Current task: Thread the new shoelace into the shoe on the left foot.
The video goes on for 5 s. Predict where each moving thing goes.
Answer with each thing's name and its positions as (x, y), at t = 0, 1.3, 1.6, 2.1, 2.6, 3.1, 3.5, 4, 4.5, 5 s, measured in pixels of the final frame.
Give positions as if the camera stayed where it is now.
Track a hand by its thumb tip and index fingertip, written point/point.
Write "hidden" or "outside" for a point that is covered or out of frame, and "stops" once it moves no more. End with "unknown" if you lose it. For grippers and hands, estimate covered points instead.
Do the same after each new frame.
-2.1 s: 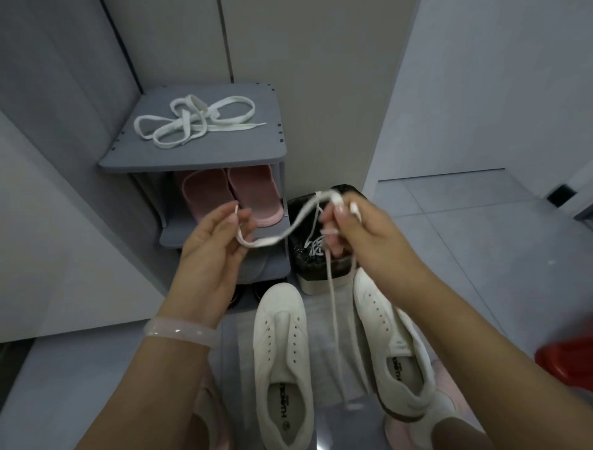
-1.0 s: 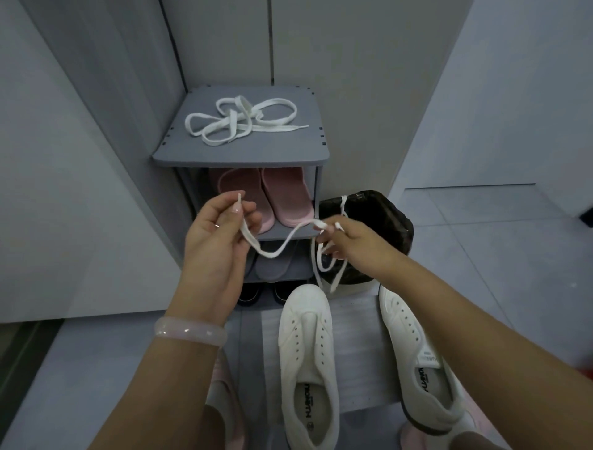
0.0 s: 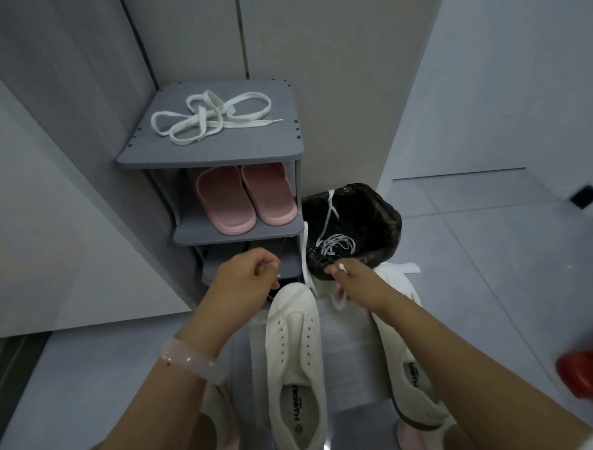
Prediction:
white flat shoelace: (324, 283) (335, 278) (328, 323) (339, 321) (330, 308) (330, 298) (328, 310) (328, 310) (329, 304) (332, 301)
white canvas sneaker: (296, 366) (296, 366) (298, 368) (307, 373) stops
left hand: (274, 258)/(286, 265) (256, 282)/(263, 289) (279, 330)/(271, 340) (270, 331)/(265, 331) (261, 309)/(267, 312) (275, 298)/(282, 298) (300, 317)/(307, 318) (309, 330)/(317, 326) (313, 329)/(320, 322) (314, 316)/(317, 317)
right hand: (333, 266)/(330, 279) (330, 267)/(324, 277) (318, 312)/(311, 305) (341, 301)/(333, 306) (339, 312)/(325, 304) (338, 297)/(325, 298) (331, 317)/(326, 321) (326, 312)/(322, 315) (321, 317)/(328, 323) (304, 347)/(310, 300)

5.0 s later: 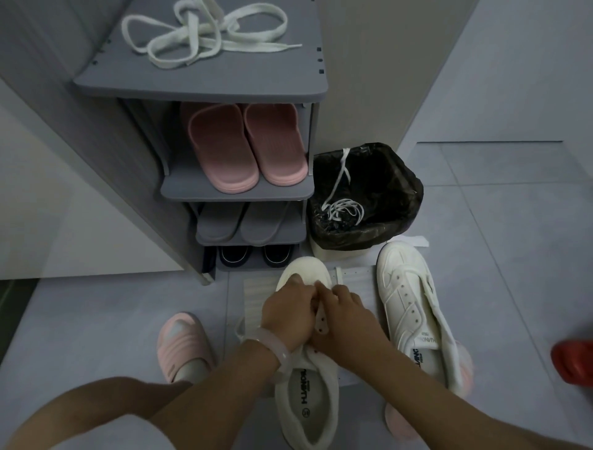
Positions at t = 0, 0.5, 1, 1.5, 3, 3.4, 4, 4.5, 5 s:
white flat shoelace: (337, 276) (316, 278) (307, 292) (301, 295) (295, 305) (323, 269) (344, 269) (321, 262) (329, 282)
left hand: (316, 291)/(318, 291) (308, 270)/(313, 274) (279, 290)/(284, 290) (285, 289)/(293, 292) (295, 304)/(280, 290) (293, 305)/(284, 321) (350, 278)/(358, 303) (328, 262)/(335, 284) (326, 291)/(326, 297)
right hand: (302, 323)/(313, 273) (305, 281)/(298, 296) (314, 302)/(302, 302) (306, 294)/(296, 285) (301, 295)/(296, 293) (354, 227)/(341, 238) (342, 234)/(334, 253) (326, 262)/(308, 280) (327, 264)/(307, 274)

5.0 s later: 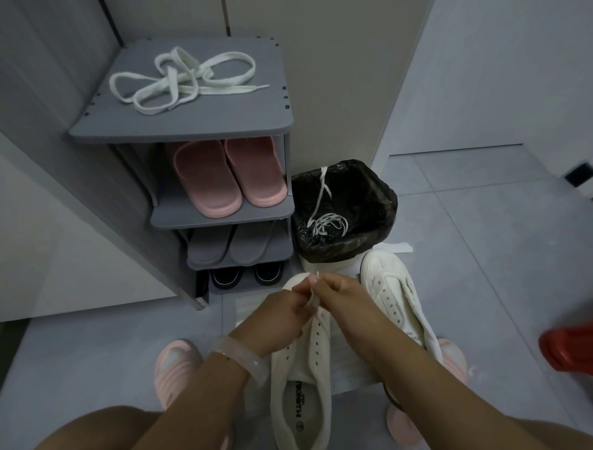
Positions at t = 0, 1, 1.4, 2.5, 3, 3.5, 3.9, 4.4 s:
white flat shoelace: (314, 292) (322, 287) (318, 288) (302, 285) (261, 289) (284, 294) (301, 297) (367, 243)
left hand: (313, 301)/(314, 307) (312, 311)/(297, 289) (290, 288)/(297, 293) (255, 300)/(265, 311) (238, 271)/(236, 272) (262, 268)/(263, 254) (305, 388)/(310, 368) (314, 360)/(325, 334)
right hand: (310, 275)/(293, 287) (336, 215)/(329, 225) (325, 256)/(315, 254) (303, 277)/(303, 298) (283, 334)/(283, 336) (286, 331)/(288, 335) (308, 282)/(303, 306) (395, 188)/(388, 227)

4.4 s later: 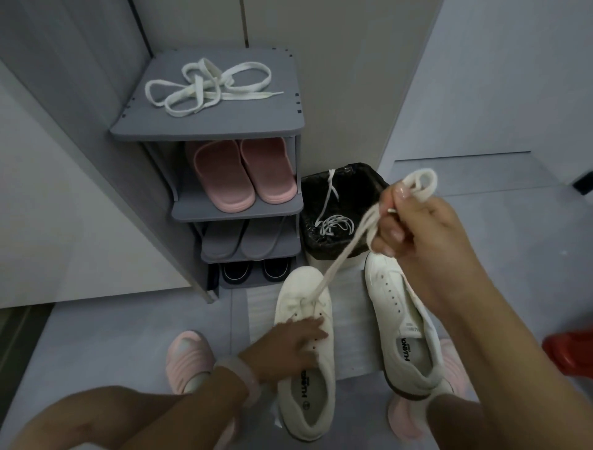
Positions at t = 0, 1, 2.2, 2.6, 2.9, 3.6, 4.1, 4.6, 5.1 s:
white flat shoelace: (366, 227) (377, 247) (302, 318) (315, 357) (316, 351) (313, 349) (313, 343) (316, 346) (326, 319)
left hand: (319, 346)/(329, 322) (324, 309)/(320, 313) (321, 335)/(325, 337) (339, 358)/(323, 302) (293, 300)/(301, 295) (312, 291)/(314, 297) (313, 314)/(301, 313) (309, 305)/(299, 316) (315, 301)/(310, 297)
right hand: (392, 181)/(384, 212) (396, 198)/(398, 230) (310, 312)/(294, 317) (319, 362)/(316, 366) (324, 367)/(322, 365) (321, 311)/(324, 303) (319, 309)/(325, 314) (320, 310)/(333, 310) (315, 282)/(317, 286)

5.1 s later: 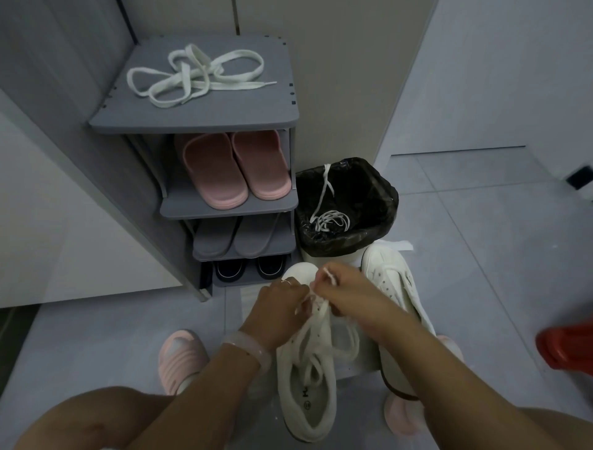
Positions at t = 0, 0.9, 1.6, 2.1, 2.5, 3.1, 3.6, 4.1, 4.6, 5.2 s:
white flat shoelace: (322, 320) (310, 262) (356, 264) (295, 236) (290, 259) (337, 277) (331, 290) (283, 287) stops
left hand: (311, 301)/(306, 296) (311, 243)/(316, 265) (320, 274)/(319, 249) (245, 235)/(255, 248) (251, 245)/(238, 222) (341, 276)/(347, 286) (318, 272)/(322, 274) (309, 312)/(319, 307) (313, 311)/(321, 300) (301, 307)/(308, 317)
right hand: (311, 282)/(313, 286) (285, 290)/(281, 279) (368, 209)/(356, 200) (491, 188)/(496, 185) (468, 201)/(456, 198) (341, 242)/(336, 216) (355, 238)/(346, 243) (330, 296)/(330, 298) (325, 314)/(325, 307) (308, 318)/(307, 292)

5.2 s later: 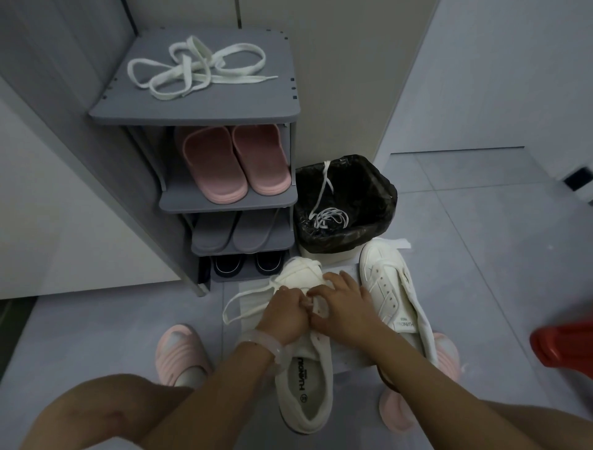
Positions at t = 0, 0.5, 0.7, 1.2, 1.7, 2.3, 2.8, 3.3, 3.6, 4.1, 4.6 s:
white flat shoelace: (283, 281) (283, 289) (291, 277) (281, 281) (317, 280) (326, 293) (328, 294) (328, 299) (326, 296) (320, 301) (294, 300)
left hand: (299, 302)/(306, 311) (270, 263)/(260, 276) (294, 301)/(286, 292) (295, 303)/(288, 309) (294, 306)/(288, 310) (289, 300)/(285, 305) (290, 300)/(286, 307) (289, 299)/(285, 304) (289, 300)/(285, 304) (302, 299)/(297, 307) (303, 282)/(304, 293)
right hand: (306, 313)/(305, 287) (318, 286)/(325, 266) (316, 275)/(315, 262) (300, 304)/(301, 306) (357, 244)/(340, 247) (370, 264)/(377, 276) (369, 268)/(364, 271) (358, 301)/(361, 292) (358, 280)/(363, 286) (360, 280)/(363, 291) (297, 318)/(305, 275)

